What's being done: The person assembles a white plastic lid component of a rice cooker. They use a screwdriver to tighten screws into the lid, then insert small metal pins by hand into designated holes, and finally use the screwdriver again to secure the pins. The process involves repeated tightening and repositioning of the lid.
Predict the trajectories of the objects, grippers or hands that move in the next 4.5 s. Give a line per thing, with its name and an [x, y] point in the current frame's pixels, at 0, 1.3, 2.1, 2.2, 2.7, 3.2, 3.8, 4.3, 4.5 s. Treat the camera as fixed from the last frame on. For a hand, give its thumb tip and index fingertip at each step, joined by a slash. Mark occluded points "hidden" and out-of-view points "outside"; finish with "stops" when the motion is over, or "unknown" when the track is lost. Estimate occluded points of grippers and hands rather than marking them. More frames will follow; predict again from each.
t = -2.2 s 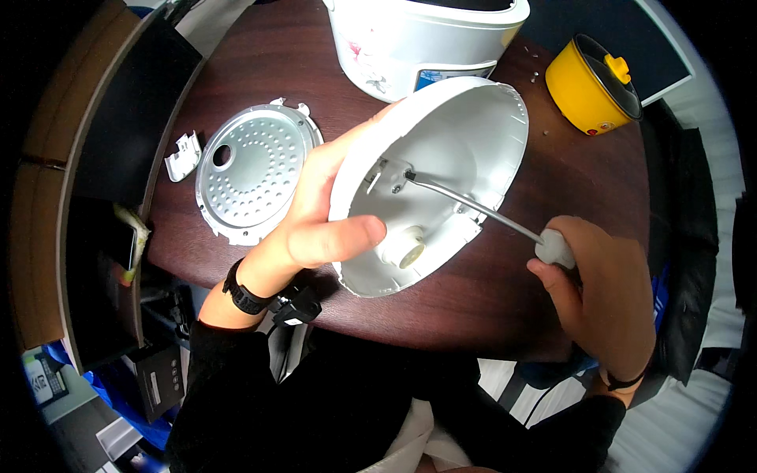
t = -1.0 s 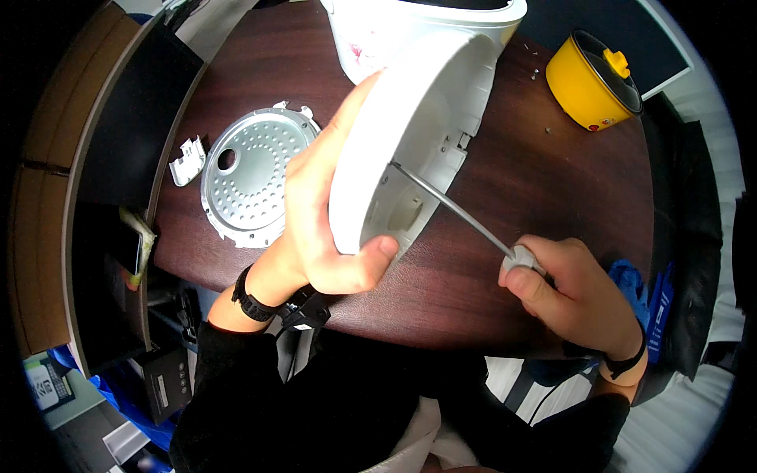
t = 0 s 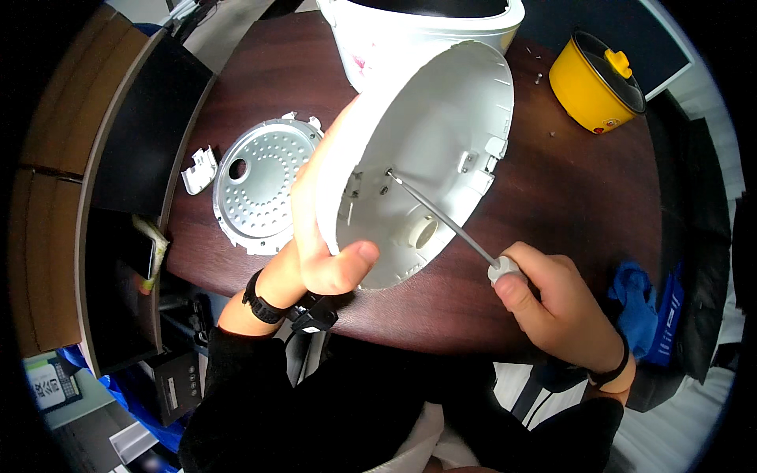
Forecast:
white plastic rice cooker lid: [415, 163] [424, 170] [432, 186] [432, 187] [435, 193] [440, 200] [408, 165] [397, 162] [396, 163]
screwdriver with gray and white handle: [473, 244] [475, 235] [486, 255] [487, 257] [490, 263] [491, 277] [457, 276] [440, 283] [439, 283]
left hand: [366, 251]/[366, 109] [368, 229]/[384, 114] [367, 248]/[375, 130] [368, 250]/[373, 130] [370, 253]/[375, 132] [379, 267]/[380, 143] [348, 270]/[355, 159] [335, 297]/[348, 199] [334, 290]/[346, 197]
right hand: [494, 281]/[509, 287] [491, 270]/[507, 269] [507, 293]/[539, 279] [506, 297]/[541, 282] [509, 303]/[545, 288] [501, 319]/[541, 303] [475, 316]/[499, 319] [457, 317]/[479, 331] [453, 312]/[472, 340]

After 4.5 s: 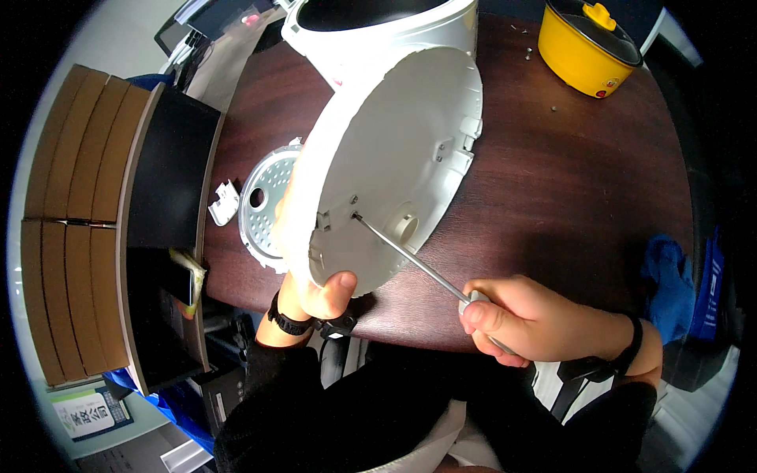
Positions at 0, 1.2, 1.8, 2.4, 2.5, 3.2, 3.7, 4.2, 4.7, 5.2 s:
white plastic rice cooker lid: [389, 170] [406, 189] [408, 204] [364, 177] [365, 178] [378, 186] [371, 180] [383, 182] [450, 226] [468, 237]
screwdriver with gray and white handle: [442, 281] [552, 116] [517, 129] [522, 179] [522, 185] [520, 191] [522, 196] [527, 138] [560, 117] [524, 124]
left hand: [346, 298]/[351, 210] [300, 242]/[289, 172] [361, 260]/[359, 200] [367, 263]/[372, 210] [366, 263]/[372, 210] [377, 236]/[402, 191] [365, 239]/[401, 200] [369, 233]/[418, 208] [382, 195]/[446, 202] [366, 224]/[417, 203]
right hand: [456, 309]/[484, 335] [522, 155]/[521, 172] [502, 166]/[507, 172] [544, 211]/[555, 198] [542, 213]/[553, 200] [539, 224]/[554, 227] [537, 204]/[530, 246] [515, 181]/[533, 199] [539, 155]/[553, 175] [528, 162]/[545, 163]

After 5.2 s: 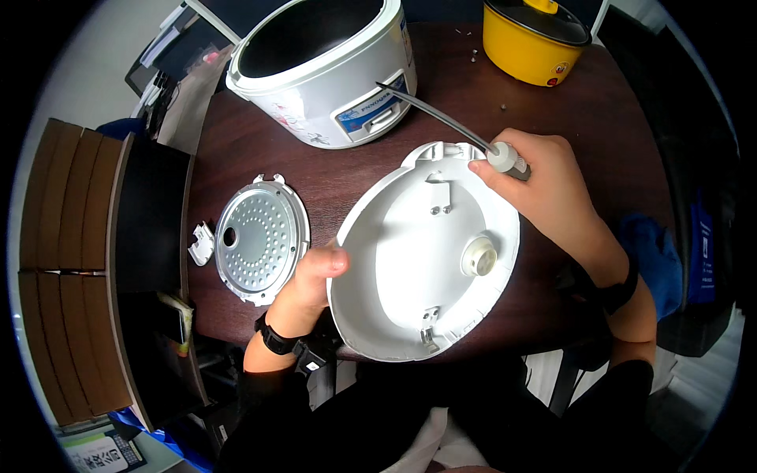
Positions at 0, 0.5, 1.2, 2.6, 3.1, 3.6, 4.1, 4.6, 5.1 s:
white plastic rice cooker lid: [423, 252] [395, 208] [393, 212] [392, 176] [370, 167] [368, 171] [363, 169] stops
screwdriver with gray and white handle: [465, 131] [484, 143] [453, 211] [467, 233] [440, 240] [432, 247] [436, 220] [445, 208] [447, 196]
left hand: [324, 253]/[374, 224] [307, 243]/[349, 203] [321, 249]/[336, 183] [330, 269]/[341, 152] [328, 248]/[328, 164] [335, 262]/[324, 190] [332, 258]/[315, 176] [323, 251]/[319, 175] [322, 247]/[321, 173]
right hand: [473, 168]/[493, 165] [499, 183]/[513, 180] [489, 239]/[489, 207] [493, 285]/[503, 246] [458, 262]/[445, 280] [452, 282]/[450, 290] [464, 266]/[464, 225] [498, 248]/[490, 196] [500, 234]/[496, 191]

